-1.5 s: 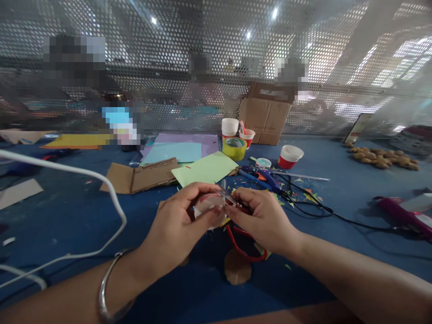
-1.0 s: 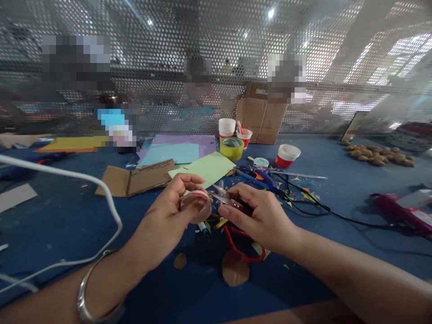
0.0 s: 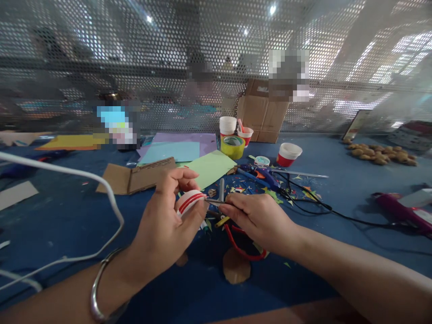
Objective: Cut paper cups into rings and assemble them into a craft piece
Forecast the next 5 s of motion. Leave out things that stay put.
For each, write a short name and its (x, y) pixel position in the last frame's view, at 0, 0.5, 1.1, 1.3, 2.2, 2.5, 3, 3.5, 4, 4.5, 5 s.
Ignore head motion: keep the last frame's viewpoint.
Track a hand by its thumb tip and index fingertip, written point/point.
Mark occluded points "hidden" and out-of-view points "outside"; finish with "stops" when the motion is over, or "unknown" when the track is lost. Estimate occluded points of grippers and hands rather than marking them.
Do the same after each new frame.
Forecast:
white paper cup base with red edge: (190, 199) (190, 199) (193, 200) (191, 196) (190, 201) (192, 199) (200, 194) (211, 199) (210, 204) (209, 206) (209, 211)
white paper cup base with red edge: (193, 208) (192, 204) (197, 207) (195, 206) (194, 211) (193, 214) (202, 207) (214, 206) (212, 211) (211, 213) (211, 218)
metal utility knife: (220, 203) (221, 206) (226, 200) (225, 201) (222, 205) (223, 208) (229, 203) (230, 205) (232, 210) (232, 212) (231, 215)
left hand: (206, 199)/(193, 177) (207, 195)/(197, 181) (209, 195)/(194, 178) (208, 195)/(193, 177) (211, 204)/(199, 192) (211, 209)/(204, 192) (212, 198)/(205, 192) (215, 205)/(196, 206) (213, 211)/(188, 217) (214, 209)/(185, 222) (214, 210)/(184, 224)
right hand: (221, 206)/(238, 219) (226, 206)/(240, 220) (224, 204)/(240, 213) (225, 205)/(239, 216) (225, 208)/(239, 220) (227, 211)/(246, 221) (224, 209)/(237, 212) (223, 213)/(232, 213) (223, 222)/(230, 214) (223, 223)/(231, 216) (224, 229)/(233, 220)

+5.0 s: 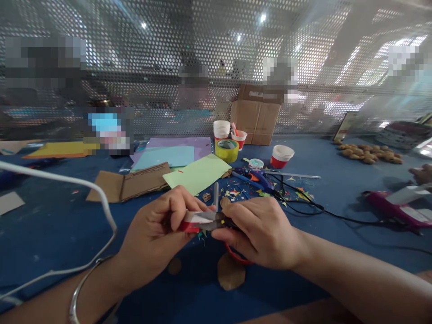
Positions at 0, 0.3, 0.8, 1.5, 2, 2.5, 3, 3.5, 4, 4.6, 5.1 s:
white paper cup base with red edge: (199, 218) (201, 212) (194, 204) (166, 187) (184, 198) (196, 196) (205, 201) (202, 205) (203, 208) (191, 219) (177, 206)
white paper cup base with red edge: (201, 225) (202, 218) (197, 210) (170, 193) (187, 202) (200, 198) (209, 201) (208, 201) (212, 206) (212, 218) (206, 201)
metal utility knife: (221, 221) (221, 216) (229, 194) (224, 217) (238, 203) (244, 193) hidden hidden hidden hidden hidden
left hand: (203, 217)/(173, 233) (211, 217)/(182, 214) (203, 202)/(193, 194) (172, 176)/(170, 179) (192, 188)/(189, 188) (191, 189)/(200, 183) (203, 200)/(210, 184) (209, 211)/(212, 184) (218, 222)/(214, 191) (203, 214)/(211, 195) (207, 207)/(198, 198)
right hand: (213, 236)/(224, 226) (215, 225)/(232, 229) (222, 196)/(237, 205) (221, 225)/(231, 225) (235, 210)/(236, 209) (244, 195)/(248, 190) (222, 215)/(215, 212) (223, 221)/(214, 220) (222, 226)/(219, 230) (225, 219)/(229, 227) (212, 214)/(215, 188)

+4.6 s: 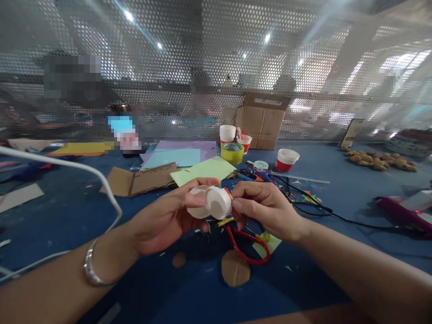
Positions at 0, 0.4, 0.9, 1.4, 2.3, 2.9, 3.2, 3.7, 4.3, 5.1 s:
white paper cup base with red edge: (198, 203) (186, 194) (199, 207) (204, 204) (200, 216) (198, 217) (198, 217) (203, 208) (198, 204) (203, 195)
white paper cup base with red edge: (219, 202) (213, 190) (221, 193) (229, 188) (211, 216) (209, 216) (210, 217) (216, 213) (211, 208) (207, 204)
left hand: (210, 197)/(218, 184) (214, 195)/(205, 189) (206, 204)/(213, 195) (227, 201)/(220, 197) (207, 188)/(219, 229) (206, 187)/(222, 228) (205, 186)/(218, 230) (216, 228)/(225, 218) (220, 220)/(226, 197) (226, 209)/(224, 184)
right hand: (231, 203)/(234, 213) (218, 202)/(221, 179) (215, 207)/(222, 178) (224, 207)/(235, 176) (215, 229)/(202, 208) (213, 229)/(197, 208) (214, 231)/(198, 209) (220, 228)/(203, 203) (215, 228)/(205, 198) (230, 209)/(223, 199)

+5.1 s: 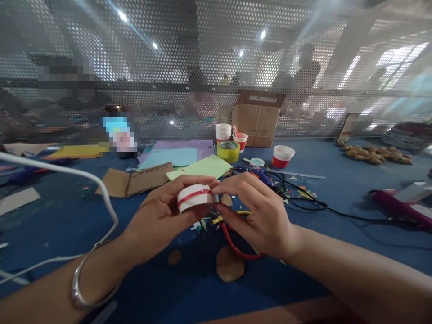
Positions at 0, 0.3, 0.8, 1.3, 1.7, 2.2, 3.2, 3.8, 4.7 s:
white paper cup base with red edge: (193, 193) (196, 192) (197, 196) (198, 188) (198, 212) (199, 205) (195, 201) (197, 198) (191, 207)
white paper cup base with red edge: (196, 202) (203, 202) (201, 208) (198, 201) (209, 212) (208, 212) (205, 205) (210, 196) (203, 201)
left hand: (215, 206)/(214, 182) (205, 197)/(216, 186) (205, 188)/(219, 190) (200, 183)/(209, 182) (208, 190)/(217, 192) (200, 191)/(218, 193) (193, 192)/(205, 186) (208, 218)/(206, 183) (203, 182)/(207, 196)
right hand: (219, 205)/(211, 195) (221, 205)/(211, 200) (218, 210)/(207, 201) (216, 200)/(212, 196) (222, 199)/(217, 202) (222, 204)/(209, 200) (202, 222)/(207, 189) (212, 216)/(215, 212) (210, 222)/(210, 218)

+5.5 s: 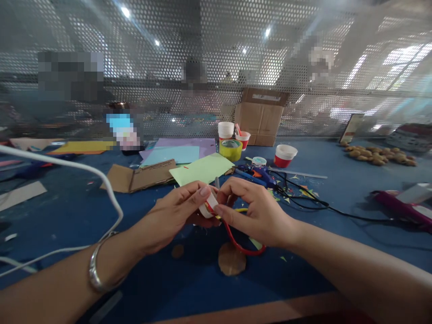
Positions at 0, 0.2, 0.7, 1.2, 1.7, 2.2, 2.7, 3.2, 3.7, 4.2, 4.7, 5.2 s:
white paper cup base with red edge: (205, 208) (206, 208) (205, 205) (198, 187) (197, 184) (197, 188) (198, 189) (201, 190) (202, 196) (203, 194) (200, 193) (199, 185)
white paper cup base with red edge: (212, 202) (213, 201) (212, 197) (210, 187) (215, 184) (213, 186) (214, 188) (214, 191) (216, 196) (215, 196) (213, 193) (222, 187)
left hand: (215, 185)/(218, 203) (215, 185)/(216, 208) (216, 187)/(220, 191) (216, 197)/(212, 175) (212, 201)/(207, 170) (217, 198)/(217, 171) (215, 191)/(221, 174) (214, 201)/(211, 162) (210, 215)/(211, 163) (216, 207)/(214, 164) (214, 208)/(215, 173) (207, 195)/(209, 174)
right hand: (217, 208)/(222, 210) (214, 206)/(222, 208) (213, 204)/(222, 206) (219, 204)/(218, 204) (224, 200)/(226, 203) (220, 203)/(220, 200) (217, 203)/(213, 176) (220, 207)/(213, 181) (226, 210)/(211, 184) (224, 211)/(208, 185) (215, 207)/(210, 177) (221, 203)/(221, 175)

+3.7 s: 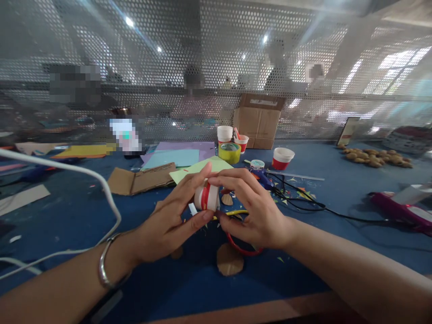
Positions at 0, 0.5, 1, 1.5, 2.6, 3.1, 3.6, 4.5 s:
white paper cup base with red edge: (200, 197) (201, 195) (198, 194) (197, 188) (194, 194) (200, 197) (202, 200) (197, 193)
white paper cup base with red edge: (213, 197) (212, 197) (210, 194) (219, 189) (208, 196) (212, 197) (213, 200) (208, 192)
left hand: (208, 216)/(208, 167) (213, 208)/(212, 168) (211, 209)/(213, 176) (205, 196)/(207, 177) (210, 204)/(210, 182) (212, 218)/(208, 182) (210, 222)/(210, 186) (213, 209)/(209, 187)
right hand: (223, 211)/(208, 186) (221, 211)/(206, 187) (213, 208)/(208, 179) (218, 204)/(218, 178) (214, 209)/(206, 183) (212, 211)/(208, 186) (210, 217)/(210, 189) (210, 208)/(208, 183)

